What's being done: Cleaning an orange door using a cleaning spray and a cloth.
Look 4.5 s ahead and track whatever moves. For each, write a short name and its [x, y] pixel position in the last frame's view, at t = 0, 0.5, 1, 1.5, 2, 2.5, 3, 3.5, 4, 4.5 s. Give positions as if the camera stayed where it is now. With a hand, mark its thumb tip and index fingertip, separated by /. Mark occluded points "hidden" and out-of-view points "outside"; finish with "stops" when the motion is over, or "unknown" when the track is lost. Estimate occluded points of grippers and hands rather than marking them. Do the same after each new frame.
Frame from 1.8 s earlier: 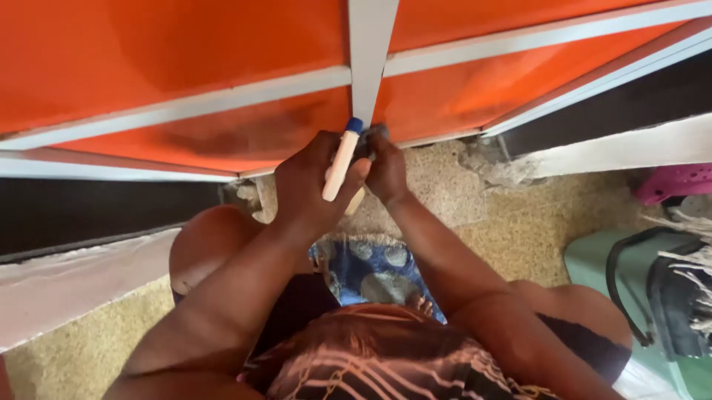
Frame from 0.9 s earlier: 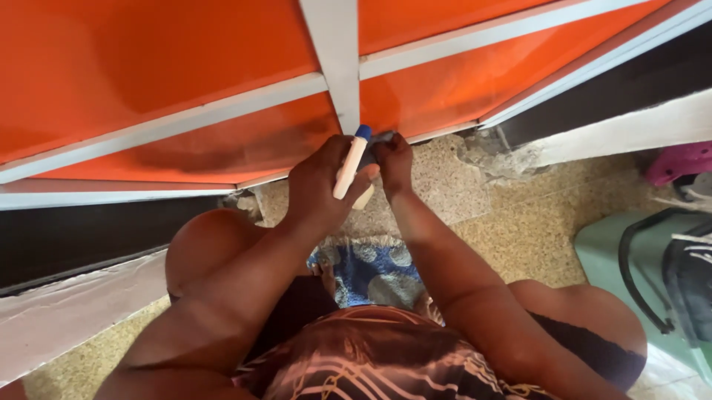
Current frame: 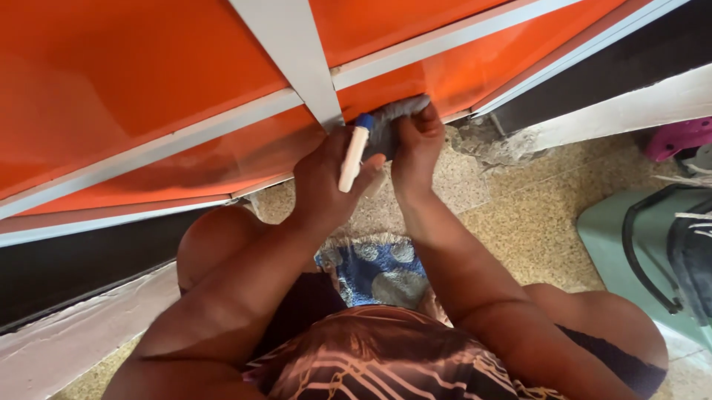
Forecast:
white spray bottle with blue nozzle: [354, 160] [343, 166] [360, 182] [355, 168] [353, 163] [360, 160] [361, 161] [368, 150] [338, 167] [395, 127]
gray cleaning cloth: [388, 121] [376, 120] [407, 122] [421, 90] [382, 101] [383, 125] [461, 101] [441, 99] [370, 117] [439, 98]
left hand: [384, 160]/[360, 135] [374, 160]/[352, 130] [389, 180]/[370, 158] [386, 163]/[365, 144] [382, 159]/[363, 141] [384, 155]/[367, 136] [386, 157]/[368, 137] [394, 147]/[377, 120] [367, 163]/[346, 143] [419, 130]/[401, 101]
right hand: [401, 116]/[401, 101] [373, 125]/[379, 108] [416, 117]/[424, 100] [429, 86]/[445, 69] [385, 108]/[397, 81] [396, 122]/[413, 99] [474, 92]/[486, 81] [459, 91]/[476, 60] [365, 123]/[373, 100] [444, 98]/[475, 72]

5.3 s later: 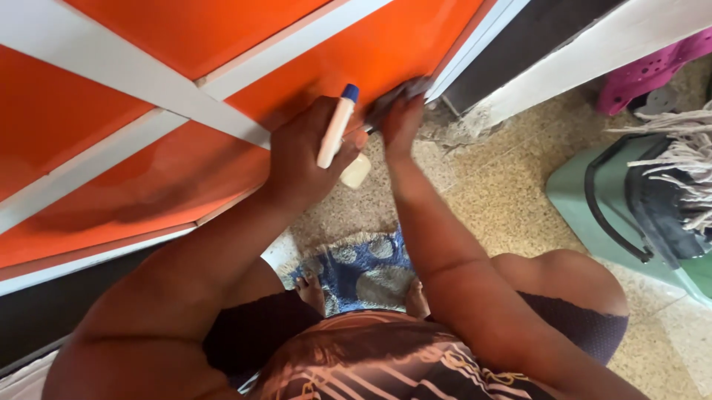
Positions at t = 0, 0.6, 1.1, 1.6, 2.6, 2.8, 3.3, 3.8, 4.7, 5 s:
white spray bottle with blue nozzle: [340, 138] [357, 132] [353, 136] [355, 145] [356, 147] [362, 148] [354, 150] [356, 155] [364, 155] [369, 154]
gray cleaning cloth: [396, 98] [427, 81] [387, 111] [387, 118] [386, 115] [391, 116] [403, 118] [408, 112] [401, 128] [394, 120]
left hand: [367, 138]/[348, 112] [390, 134]/[372, 99] [380, 138]/[363, 106] [382, 147]/[367, 120] [382, 150]/[364, 122] [386, 153]/[370, 132] [380, 152]/[362, 122] [381, 157]/[364, 130] [388, 157]/[371, 128] [394, 160]/[378, 132]
right hand: [407, 92]/[409, 75] [426, 86]/[429, 71] [371, 109]/[372, 100] [404, 99]/[402, 101] [378, 117]/[387, 115] [365, 122]/[372, 123] [422, 101]/[424, 95] [397, 126]/[399, 119] [403, 121]/[415, 107] [380, 139]/[388, 131]

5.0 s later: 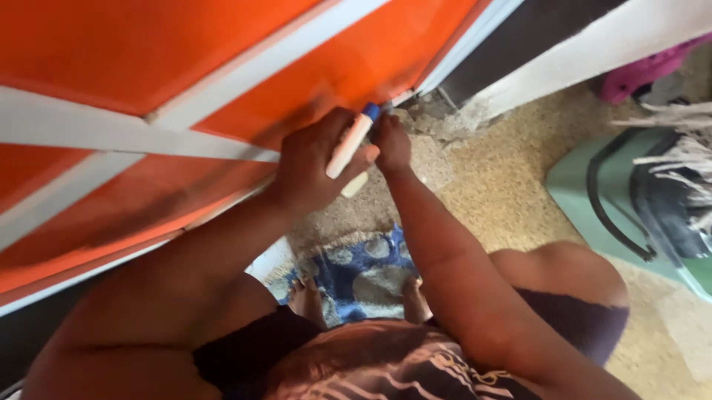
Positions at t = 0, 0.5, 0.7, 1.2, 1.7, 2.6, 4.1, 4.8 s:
white spray bottle with blue nozzle: [352, 150] [348, 150] [350, 150] [349, 156] [346, 152] [337, 165] [310, 186] [304, 191]
gray cleaning cloth: [386, 111] [394, 120] [404, 100] [395, 105] [386, 118] [388, 116] [374, 121] [363, 116]
left hand: [378, 155]/[361, 126] [374, 155]/[356, 126] [376, 154]/[358, 124] [375, 159]/[358, 128] [373, 156]/[355, 124] [359, 169]/[343, 138] [329, 188]/[311, 163] [319, 193]/[303, 171]
right hand: [372, 131]/[380, 122] [412, 106]/[420, 102] [410, 100]/[419, 96] [380, 117]/[383, 117] [392, 117]/[396, 109] [390, 114]/[396, 99] [388, 99]/[394, 92] [359, 113]/[366, 110]

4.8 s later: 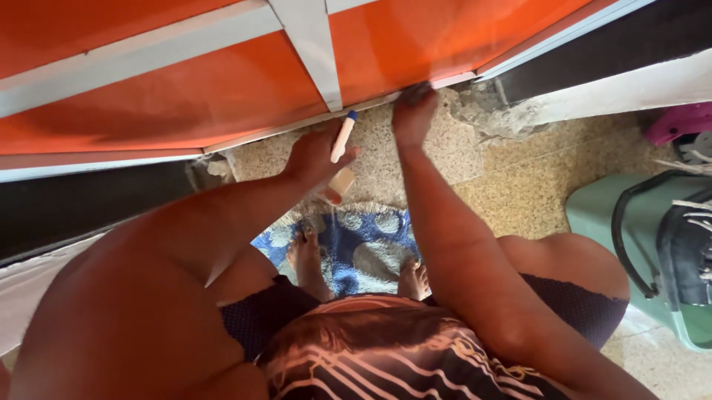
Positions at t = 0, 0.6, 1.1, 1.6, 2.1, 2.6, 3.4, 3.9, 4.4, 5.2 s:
white spray bottle with blue nozzle: [343, 149] [335, 138] [341, 138] [336, 141] [332, 135] [330, 131] [330, 130] [324, 137] [326, 135] [340, 132]
gray cleaning cloth: [414, 93] [391, 111] [389, 111] [369, 117] [355, 115] [349, 117] [371, 104] [356, 109] [371, 102] [389, 103]
left hand: [357, 155]/[347, 129] [353, 144]/[339, 104] [357, 144]/[343, 114] [352, 149]/[340, 119] [348, 144]/[333, 109] [348, 138]/[334, 97] [348, 135]/[334, 101] [340, 143]/[326, 106] [344, 142]/[332, 114] [355, 143]/[344, 105]
right hand: [411, 90]/[418, 89] [394, 107]/[398, 94] [391, 106]/[390, 94] [375, 100]/[378, 96] [367, 102]/[369, 109] [357, 102]/[359, 109] [387, 87]/[385, 98] [370, 87]/[364, 86] [402, 81]/[389, 73] [412, 88]/[403, 83]

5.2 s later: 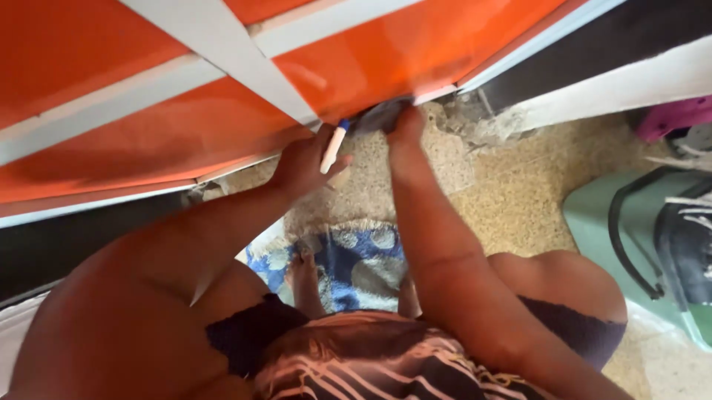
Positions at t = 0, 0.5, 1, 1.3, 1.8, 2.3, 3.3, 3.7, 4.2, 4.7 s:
white spray bottle with blue nozzle: [333, 153] [339, 150] [345, 151] [345, 155] [333, 156] [328, 154] [332, 168] [327, 162] [330, 163] [322, 165]
gray cleaning cloth: [380, 116] [375, 112] [442, 94] [379, 117] [389, 114] [360, 123] [335, 126] [408, 117] [413, 111] [343, 138]
left hand: [348, 162]/[334, 126] [356, 159]/[343, 126] [364, 156]/[349, 124] [362, 161]/[348, 131] [351, 162]/[336, 133] [346, 160]/[328, 134] [348, 176]/[335, 145] [345, 170]/[330, 143] [345, 169]/[332, 141] [339, 172]/[325, 145]
right hand: [402, 99]/[393, 95] [355, 113]/[370, 105] [437, 92]/[434, 103] [368, 127]/[369, 131] [391, 111]/[404, 100] [372, 110]/[362, 110] [353, 115]/[339, 111] [418, 116]/[416, 119] [419, 103]/[432, 93] [346, 130]/[351, 125]

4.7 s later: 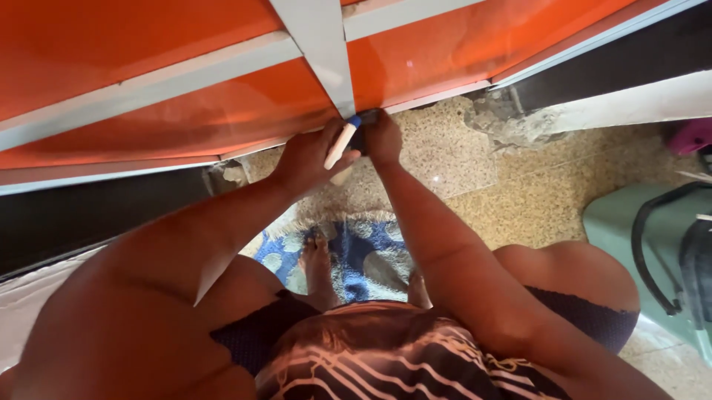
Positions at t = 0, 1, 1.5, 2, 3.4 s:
white spray bottle with blue nozzle: [342, 149] [378, 146] [399, 140] [413, 141] [420, 139]
gray cleaning cloth: [364, 127] [448, 104] [459, 100] [556, 54] [553, 54]
left hand: [359, 158]/[347, 129] [397, 155]/[387, 124] [416, 149]/[409, 117] [427, 151]/[420, 122] [436, 151]/[426, 127]
right hand: [368, 118]/[373, 113] [462, 94]/[462, 96] [471, 102]/[473, 102] [539, 58]/[578, 58] [548, 58]/[584, 52]

